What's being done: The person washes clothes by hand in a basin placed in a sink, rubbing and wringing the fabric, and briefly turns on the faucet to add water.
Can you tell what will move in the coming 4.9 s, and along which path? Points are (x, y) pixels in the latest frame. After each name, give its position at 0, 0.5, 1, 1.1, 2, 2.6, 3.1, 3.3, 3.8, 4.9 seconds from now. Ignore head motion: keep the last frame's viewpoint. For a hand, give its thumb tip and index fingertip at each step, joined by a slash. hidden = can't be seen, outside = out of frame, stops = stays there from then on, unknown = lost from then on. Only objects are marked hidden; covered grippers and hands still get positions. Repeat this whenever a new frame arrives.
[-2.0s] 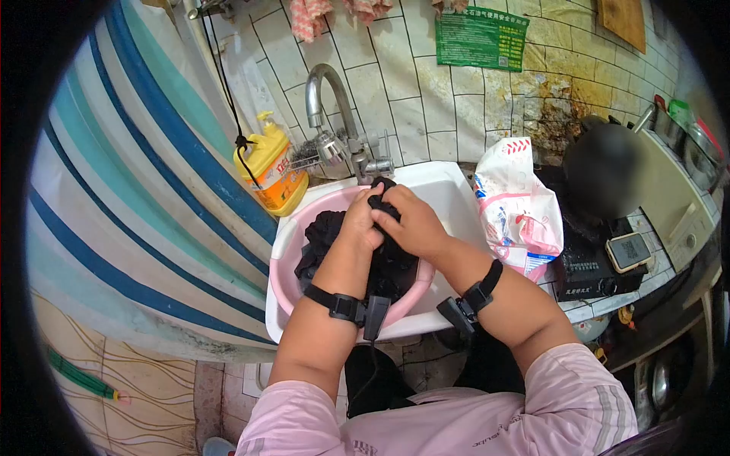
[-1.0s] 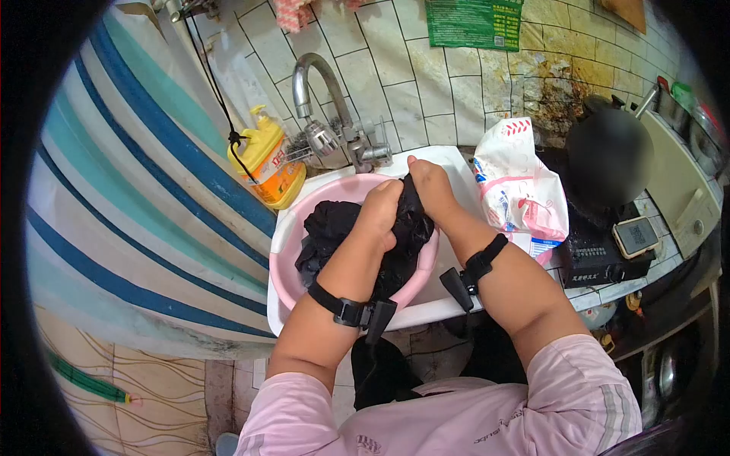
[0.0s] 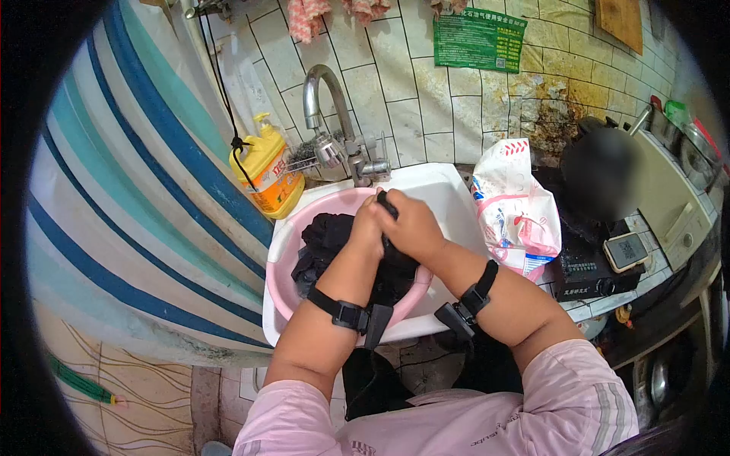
black garment: (394, 260) (389, 262) (400, 250) (396, 250) (380, 230) (375, 261) (387, 243) (395, 227) (378, 243) (396, 238)
left hand: (380, 187)/(391, 191) (361, 181)/(377, 182) (398, 187)/(404, 194) (388, 183)/(396, 188) (352, 196)/(339, 172) (382, 233)/(374, 234) (379, 198)/(382, 200) (387, 177)/(409, 186) (343, 178)/(367, 174) (381, 186)/(393, 186)
right hand: (375, 207)/(388, 203) (375, 213)/(379, 188) (404, 178)/(407, 187) (398, 184)/(404, 188) (399, 187)/(400, 179) (406, 274)/(398, 271) (394, 197)/(389, 199) (419, 153)/(410, 155) (372, 206)/(372, 175) (396, 169)/(400, 181)

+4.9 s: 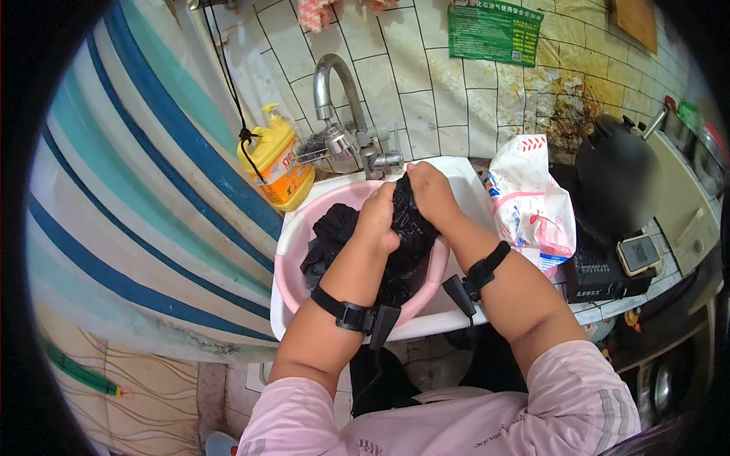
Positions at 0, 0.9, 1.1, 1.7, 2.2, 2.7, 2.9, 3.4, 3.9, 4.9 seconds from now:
black garment: (408, 234) (418, 231) (409, 233) (407, 241) (417, 233) (417, 235) (414, 237) (418, 237) (399, 228) (390, 249)
left hand: (394, 179)/(406, 180) (405, 183)/(417, 183) (387, 169)/(403, 172) (386, 175)/(388, 172) (407, 175)/(416, 183) (404, 175)/(415, 180) (401, 175)/(411, 180) (416, 178)/(424, 188) (357, 160)/(361, 155) (379, 193)/(374, 177)
right hand: (409, 163)/(413, 175) (424, 162)/(426, 166) (422, 163)/(426, 163) (403, 211)/(411, 189) (418, 178)/(429, 186) (421, 170)/(431, 180) (420, 177)/(429, 185) (427, 171)/(435, 183) (421, 176)/(422, 181) (414, 218)/(400, 218)

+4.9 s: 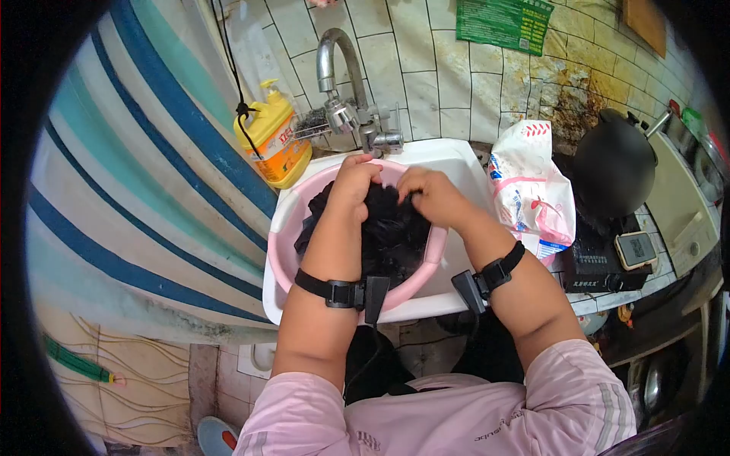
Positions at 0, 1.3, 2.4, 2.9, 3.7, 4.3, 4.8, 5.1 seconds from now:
black garment: (388, 228) (408, 219) (414, 222) (408, 238) (412, 218) (418, 225) (378, 218) (355, 229)
left hand: (378, 170)/(374, 154) (427, 183)/(425, 182) (412, 161)/(420, 166) (406, 157)/(417, 160) (417, 163)/(425, 170) (425, 160)/(437, 173) (332, 144)/(350, 148) (292, 158)/(303, 158)
right hand: (414, 197)/(400, 196) (453, 142)/(446, 133) (416, 153)/(421, 159) (407, 157)/(413, 167) (425, 150)/(431, 163) (428, 149)/(434, 161) (429, 148)/(427, 149) (417, 183)/(422, 173)

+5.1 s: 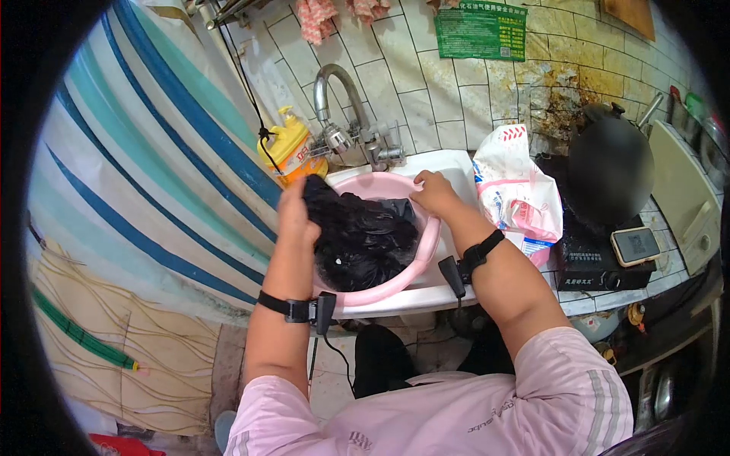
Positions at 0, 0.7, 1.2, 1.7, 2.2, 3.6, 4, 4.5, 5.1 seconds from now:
black garment: (356, 231) (389, 255) (405, 207) (410, 236) (404, 232) (406, 231) (418, 219) (410, 209) (392, 203)
left hand: (303, 174)/(312, 173) (417, 234)/(411, 233) (384, 148)/(390, 151) (400, 171)/(413, 173) (396, 167)/(402, 173) (388, 166)/(405, 174) (412, 165)/(424, 170) (395, 204)/(395, 195) (363, 163)/(357, 148)
right hand: (413, 191)/(418, 182) (415, 188)/(415, 183) (413, 155)/(403, 170) (402, 169)/(413, 175) (396, 176)/(402, 177) (393, 176)/(402, 179) (421, 160)/(427, 173) (458, 141)/(445, 146) (410, 167)/(417, 169)

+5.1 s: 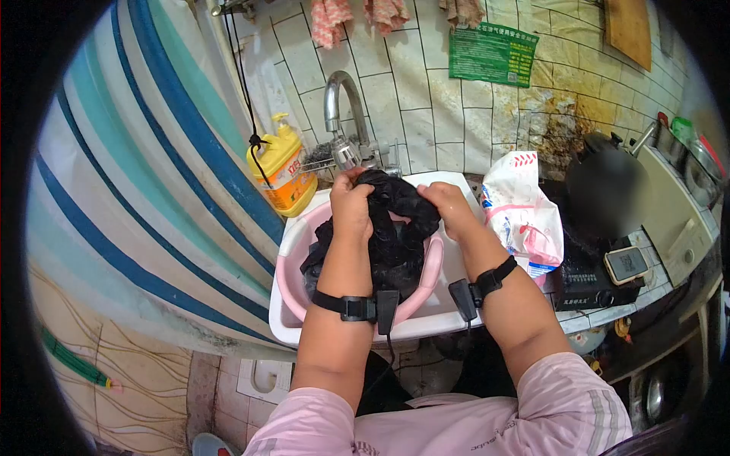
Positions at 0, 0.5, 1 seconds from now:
black garment: (397, 226) (404, 233) (376, 238)
left hand: (369, 181)/(363, 165) (386, 218)/(388, 181) (345, 196)/(341, 194)
right hand: (418, 189)/(423, 191) (423, 188)/(417, 180) (441, 170)/(439, 161)

